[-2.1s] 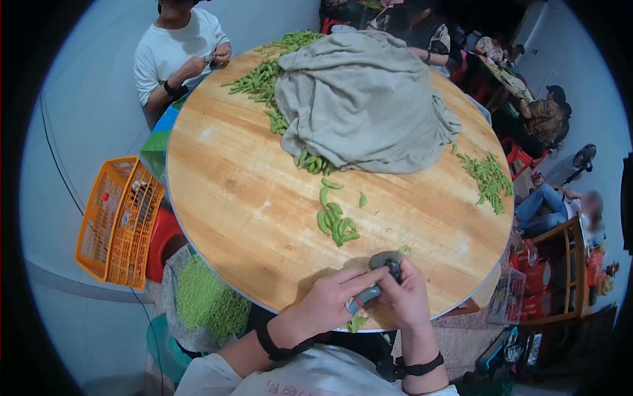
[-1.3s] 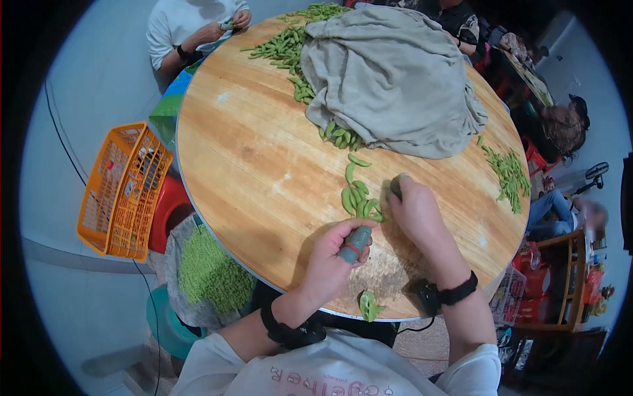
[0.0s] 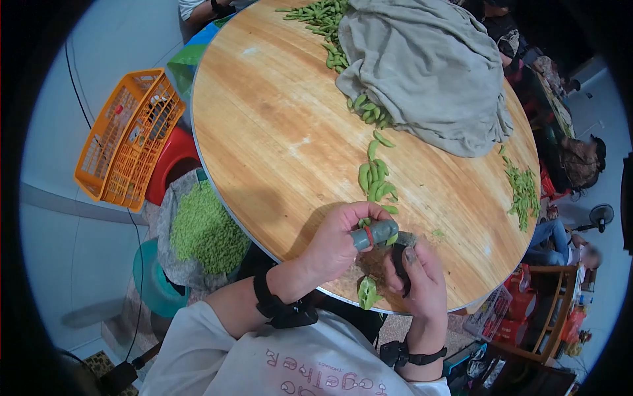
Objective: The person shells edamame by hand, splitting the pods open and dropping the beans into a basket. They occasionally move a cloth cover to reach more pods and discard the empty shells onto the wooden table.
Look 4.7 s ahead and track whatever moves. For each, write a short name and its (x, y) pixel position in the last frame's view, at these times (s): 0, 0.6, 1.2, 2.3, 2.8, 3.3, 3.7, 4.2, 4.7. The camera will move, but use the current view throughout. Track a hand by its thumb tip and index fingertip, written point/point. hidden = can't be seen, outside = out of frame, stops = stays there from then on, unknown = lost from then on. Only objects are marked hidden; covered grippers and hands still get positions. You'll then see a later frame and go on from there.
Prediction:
small black shelling blade: (400, 261) (404, 267) (405, 266) (419, 232) (407, 253) (393, 277) (411, 271) (412, 213) (409, 240)
left hand: (387, 232)/(390, 224) (395, 240)/(401, 243) (380, 247)/(393, 236) (192, 210)/(193, 197) (392, 261)/(406, 245) (388, 258)/(384, 254) (393, 265)/(394, 258) (375, 245)/(393, 239) (394, 270)/(406, 255)
right hand: (406, 247)/(390, 251) (407, 249)/(398, 250) (404, 249)/(401, 249) (409, 229)/(416, 221) (407, 254)/(402, 254) (396, 266)/(384, 272) (397, 266)/(390, 267) (410, 213)/(417, 212) (404, 268)/(397, 269)

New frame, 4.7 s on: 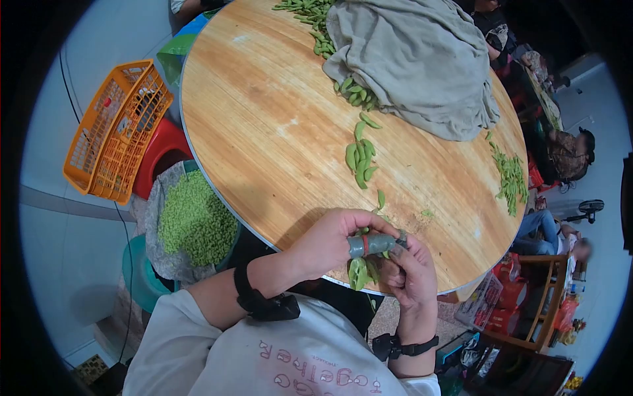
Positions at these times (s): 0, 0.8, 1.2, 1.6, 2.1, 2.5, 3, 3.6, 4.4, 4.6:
small black shelling blade: (398, 216) (392, 263) (398, 253) (403, 245) (370, 190) (368, 139) (382, 191) (397, 267) (404, 254) (412, 250)
handful of shelled beans: hidden hidden (355, 232) (359, 225) (322, 178) hidden hidden hidden (365, 230) (366, 248)
left hand: (385, 246)/(396, 230) (379, 238)/(377, 233) (378, 242)/(378, 237) (383, 241)/(385, 227) (343, 183)/(348, 166) (329, 179)/(339, 172) (378, 252)/(400, 221) (382, 230)/(381, 229) (380, 248)/(385, 219) (382, 256)/(392, 232)
right hand: (395, 244)/(388, 246) (396, 246)/(383, 257) (388, 246)/(381, 256) (389, 239)/(386, 240) (355, 189)/(354, 197) (364, 145)/(374, 139) (405, 218)/(399, 216) (399, 251)/(389, 260) (392, 247)/(385, 248) (395, 246)/(401, 237)

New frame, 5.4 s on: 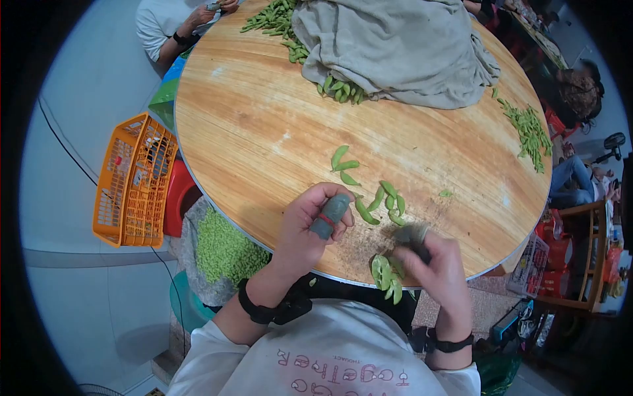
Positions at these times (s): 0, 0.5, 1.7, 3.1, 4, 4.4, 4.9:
small black shelling blade: (419, 249) (417, 233) (404, 276) (396, 263) (409, 243) (414, 235) (418, 234)
handful of shelled beans: hidden hidden hidden hidden (364, 232) (371, 243) (377, 244)
left hand: (343, 223)/(351, 197) (349, 229)/(358, 205) (389, 253)/(391, 250) (372, 226)/(378, 218) (384, 244)/(387, 229) (387, 252)/(393, 231) (383, 260)/(387, 249)
right hand: (400, 255)/(401, 241) (390, 249)/(402, 246) (402, 256)/(393, 263) (396, 246)/(386, 265) (400, 243)/(399, 256) (396, 235)/(394, 222) (394, 234)/(396, 225)

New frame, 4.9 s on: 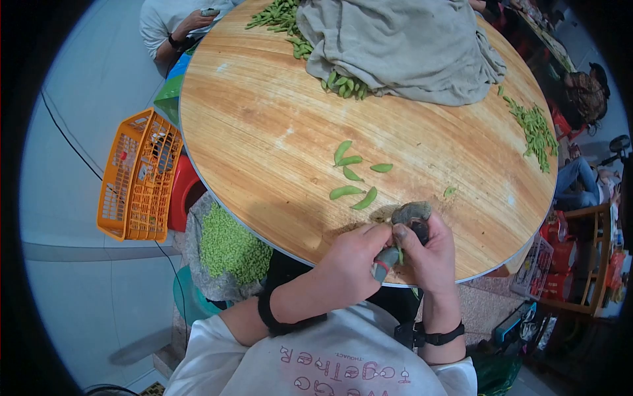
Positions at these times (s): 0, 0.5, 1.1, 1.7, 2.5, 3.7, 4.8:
small black shelling blade: (419, 231) (422, 228) (410, 220) (383, 203) (405, 251) (414, 251) (407, 225)
curved green edamame pod: (366, 200) (366, 200) (366, 200) (354, 190) (399, 235) (393, 225) (399, 253)
handful of shelled beans: (378, 240) (384, 240) (364, 235) (363, 229) (362, 222) (369, 232) hidden
left hand: (384, 256)/(388, 245) (392, 249)/(395, 240) (386, 247)/(387, 240) (334, 203)/(343, 188) (387, 233)/(391, 227) (388, 248)/(389, 233) (390, 280)/(393, 253)
right hand: (396, 230)/(398, 221) (400, 225)/(404, 216) (392, 221)/(397, 214) (367, 208)/(386, 201) (403, 242)/(395, 249) (398, 247)/(395, 248) (400, 236)/(399, 222)

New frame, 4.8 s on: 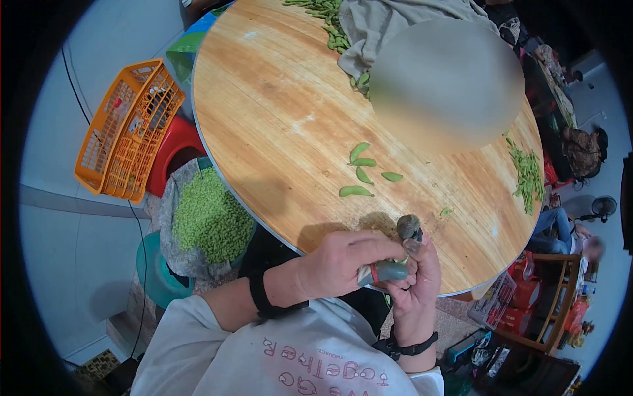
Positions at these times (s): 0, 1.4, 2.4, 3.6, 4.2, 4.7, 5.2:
small black shelling blade: (416, 236) (403, 270) (413, 248) hidden (393, 204) (394, 226) (394, 262)
long green edamame pod: (355, 191) (391, 243) (388, 229) (391, 264) hidden hidden hidden
green edamame pod: (363, 176) (363, 176) (363, 176) (363, 176) (363, 176) (369, 220) (377, 233)
handful of shelled beans: hidden (360, 222) (373, 232) hidden hidden hidden hidden
left hand: (394, 284)/(403, 259) (388, 235)/(387, 226) (381, 248)/(395, 230) (402, 250)/(401, 245) (340, 224)/(353, 214) (355, 229)/(370, 212) (377, 227)/(385, 224)
right hand: (408, 244)/(409, 231) (410, 252)/(394, 262) (400, 246)/(394, 248) (406, 257)/(404, 271) (383, 196)/(389, 205) (376, 223)/(374, 228) (400, 243)/(381, 247)

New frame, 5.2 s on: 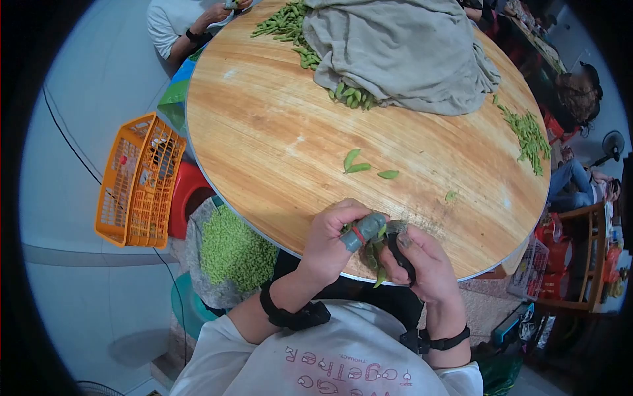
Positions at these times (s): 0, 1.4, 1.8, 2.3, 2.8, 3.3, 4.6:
small black shelling blade: (400, 255) (397, 195) (412, 200) (403, 252) (409, 258) hidden (400, 250)
short green edamame pod: (389, 174) (389, 174) (394, 196) (389, 228) (398, 241) (371, 194) hidden
handful of shelled beans: hidden hidden (353, 227) (352, 219) (342, 209) (334, 199) (359, 227)
left hand: (376, 226)/(384, 221) (347, 204)/(358, 193) (372, 234)/(380, 218) (380, 219)/(382, 215) (388, 234)/(396, 234) (354, 205)/(360, 190) (385, 229)/(388, 222)
right hand: (401, 236)/(384, 244) (376, 203)/(382, 202) (395, 202)/(399, 194) (406, 231)/(394, 250) (407, 239)/(396, 243) (376, 193)/(377, 201) (399, 233)/(389, 242)

